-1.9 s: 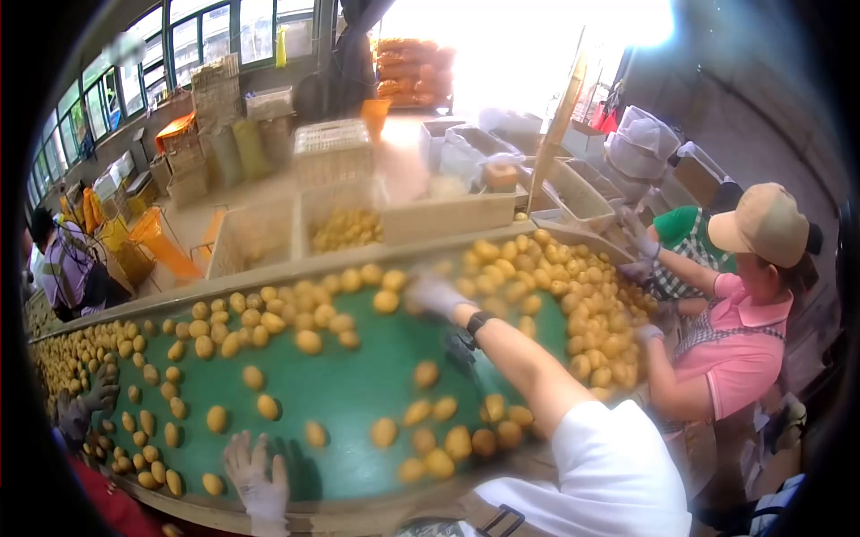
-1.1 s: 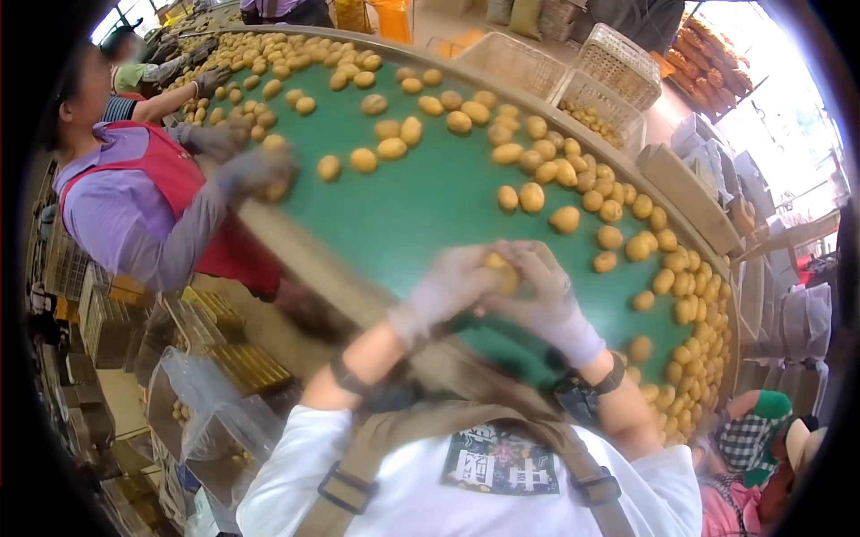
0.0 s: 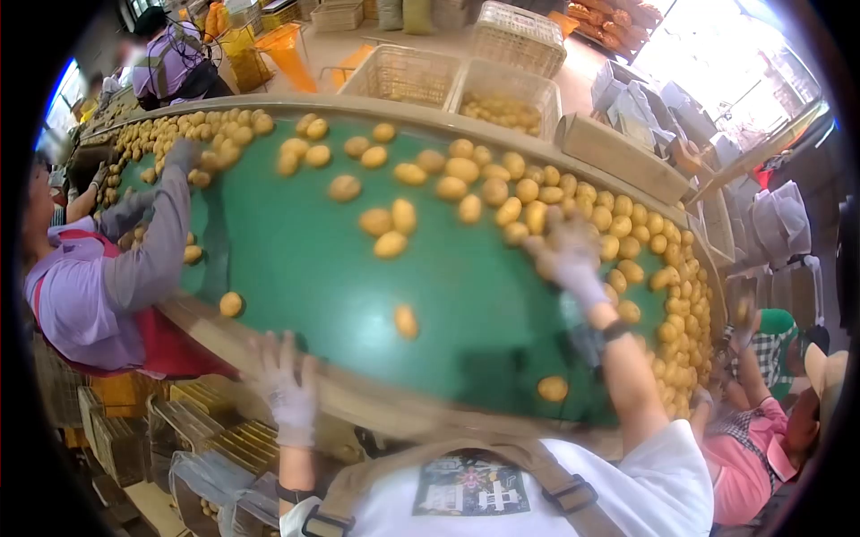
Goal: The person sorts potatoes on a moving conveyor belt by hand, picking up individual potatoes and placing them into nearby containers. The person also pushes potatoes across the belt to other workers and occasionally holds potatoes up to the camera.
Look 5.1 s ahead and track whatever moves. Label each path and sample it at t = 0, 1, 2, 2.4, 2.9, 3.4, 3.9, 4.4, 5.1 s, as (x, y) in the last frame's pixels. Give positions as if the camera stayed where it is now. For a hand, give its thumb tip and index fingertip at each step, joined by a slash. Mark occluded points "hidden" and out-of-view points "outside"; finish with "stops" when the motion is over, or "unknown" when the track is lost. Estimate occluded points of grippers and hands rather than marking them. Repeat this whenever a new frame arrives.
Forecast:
yellow potato: hidden hidden hidden (629, 231) (638, 74) hidden hidden hidden hidden
yellow potato: hidden hidden hidden hidden hidden hidden hidden (564, 267) (343, 411)
left hand: (306, 365)/(289, 336) (305, 391)/(328, 377) (244, 381)/(220, 338) (212, 392)/(194, 362) (269, 403)/(248, 363) (298, 425)/(290, 394) (411, 414)/(424, 390) (274, 377)/(261, 341) (356, 446)/(356, 374)
right hand: (536, 246)/(558, 214) (460, 338)/(446, 300) (558, 296)/(572, 268) (628, 216)/(630, 207) (617, 143)/(611, 106) (631, 286)/(634, 264) (457, 311)/(465, 264) (557, 271)/(554, 252) (367, 440)/(332, 376)

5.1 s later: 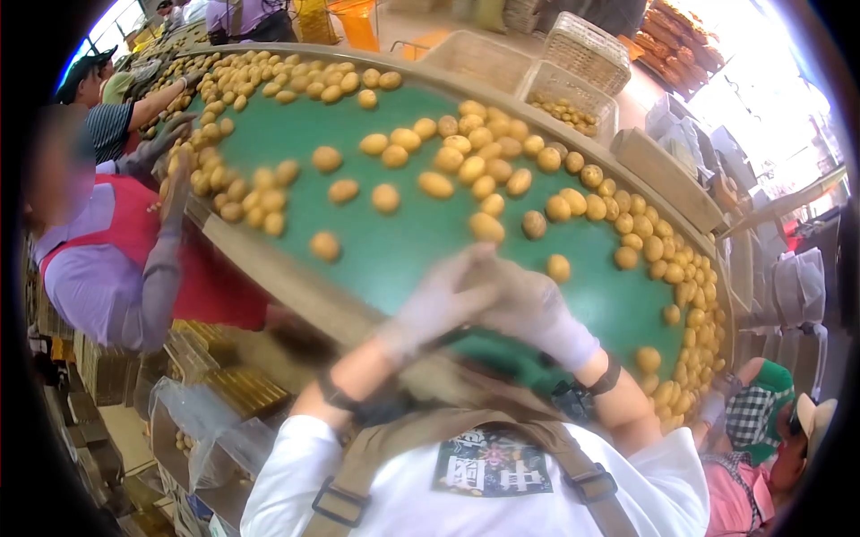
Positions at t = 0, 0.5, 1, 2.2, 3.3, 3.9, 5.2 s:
left hand: (489, 294)/(490, 256) (249, 297)/(255, 286) (213, 234)/(203, 212) (204, 198)/(203, 176) (165, 204)/(169, 184) (203, 195)/(220, 169) (160, 160)/(165, 152)
right hand: (482, 308)/(482, 248) (541, 283)/(552, 254) (523, 196)/(550, 186) (180, 28)/outside (375, 150)/(418, 136) (370, 116)/(418, 105) (300, 71)/(315, 59)

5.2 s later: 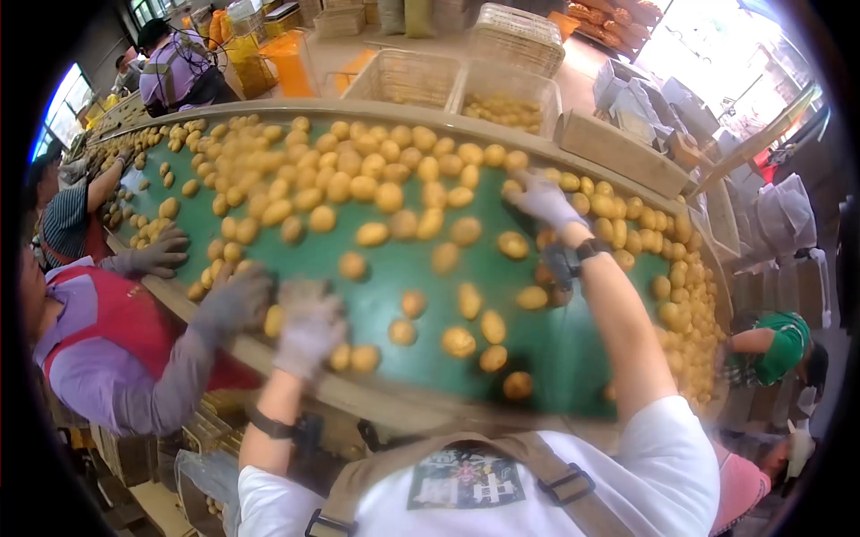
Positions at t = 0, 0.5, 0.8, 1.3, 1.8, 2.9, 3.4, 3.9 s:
pair of small yellow potatoes: hidden (346, 343) (214, 386) (213, 374) hidden hidden hidden hidden
blemished yellow potato: hidden hidden hidden hidden (364, 312) (318, 298) (635, 39) hidden
left hand: (336, 326)/(335, 313) (326, 349)/(347, 330) (209, 374)/(216, 352) (201, 361)/(205, 353) (128, 312)/(130, 299) (198, 240)/(202, 218) (153, 240)/(152, 207) (204, 408)/(225, 422)
right hand: (511, 199)/(511, 180) (406, 332)/(389, 286) (508, 309)/(514, 284) (528, 304)/(535, 275) (417, 235)/(426, 208) (282, 297)/(293, 280) (563, 21)/(645, 32) (577, 279)/(585, 246)

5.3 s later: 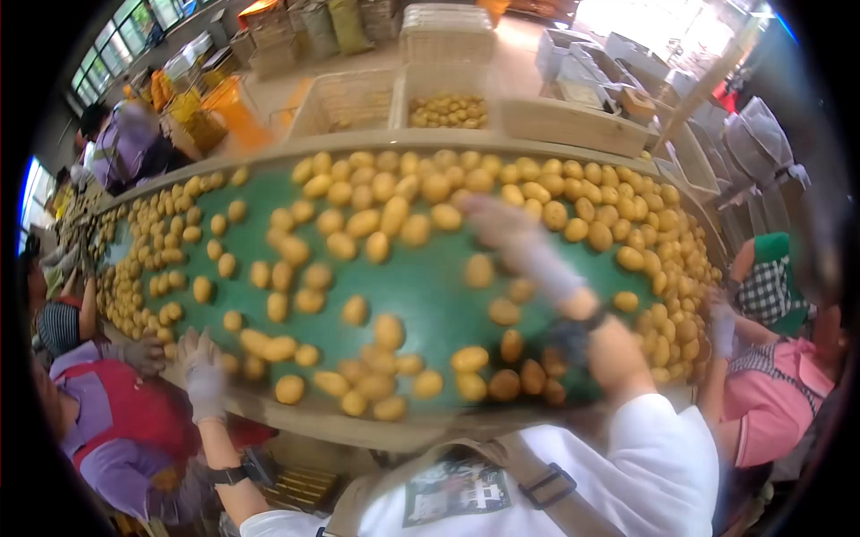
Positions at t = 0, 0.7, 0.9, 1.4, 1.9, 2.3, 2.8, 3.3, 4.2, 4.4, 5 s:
pair of yellow potatoes: hidden hidden hidden hidden (554, 208) (523, 189) (772, 232) hidden hidden hidden hidden
left hand: (217, 351)/(207, 330) (459, 412)/(476, 398) (423, 392)/(438, 383) (216, 353)/(206, 333) (377, 340)/(380, 310) (446, 382)/(455, 348) (424, 388)/(425, 351) (425, 401)/(429, 375) (396, 394)/(410, 371) (312, 354)/(317, 330) (272, 379)/(263, 352)
right hand: (492, 226)/(479, 208) (597, 221)/(595, 210) (504, 218)/(505, 201) (338, 273)/(324, 247) (547, 211)/(549, 191) (519, 197)/(514, 186) (723, 213)/(739, 200) (569, 269)/(569, 233) (383, 210)/(388, 190) (283, 278)/(282, 250) (470, 188)/(468, 158)

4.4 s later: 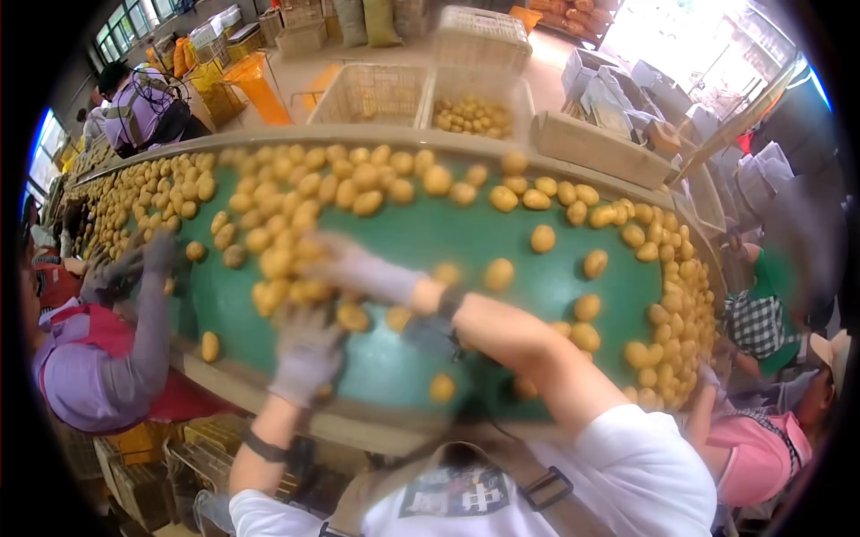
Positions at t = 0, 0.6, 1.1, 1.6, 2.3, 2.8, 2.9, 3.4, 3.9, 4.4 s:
brownish potato: hidden hidden hidden hidden hidden (357, 211) (366, 213) (342, 292) (827, 264) hidden
left hand: (335, 344)/(342, 320) (295, 365)/(289, 338) (353, 427)/(344, 381) (252, 413)/(261, 398) (159, 452)/(140, 434) (309, 433)/(303, 396) (294, 426)/(285, 387) (327, 436)/(322, 393) (341, 434)/(342, 391) (394, 441)/(405, 397)
right hand: (318, 266)/(318, 239) (503, 199)/(504, 169) (412, 365)/(382, 326) (631, 318)/(639, 297) (365, 270)/(371, 233) (362, 221)/(362, 204) (357, 227)/(363, 208) (354, 325)/(343, 302) (804, 231)/(818, 229) (585, 283)/(582, 254)

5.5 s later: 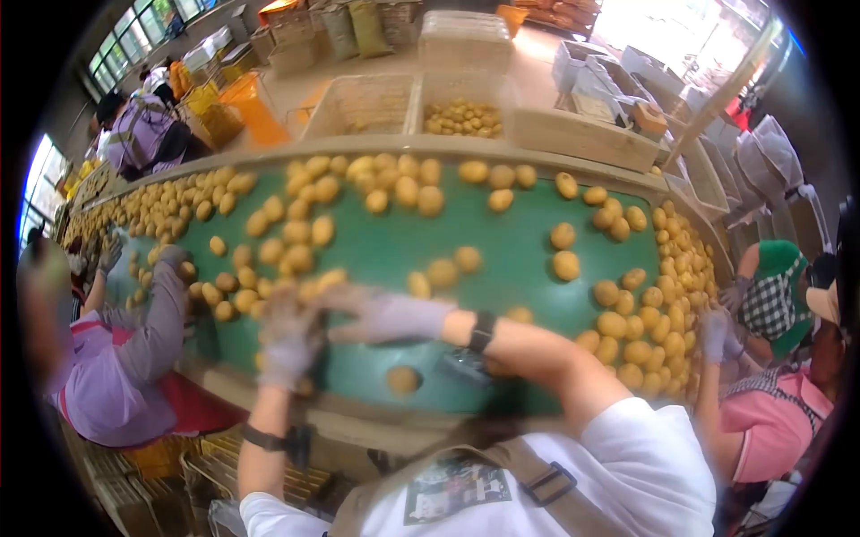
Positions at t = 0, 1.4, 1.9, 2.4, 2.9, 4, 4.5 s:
small yellow potato: hidden hidden (270, 401) (214, 431) hidden hidden hidden
left hand: (310, 330)/(311, 304) (320, 392)/(315, 362) (254, 399)/(260, 365) (201, 425)/(208, 415) (164, 385)/(171, 371) (198, 369)/(205, 350) (125, 337)/(119, 317)
right hand: (344, 328)/(328, 291) (392, 182)/(394, 167) (318, 329)/(300, 292) (519, 367)/(542, 332) (204, 323)/(212, 297) (247, 232)/(262, 213) (203, 205)/(208, 193)

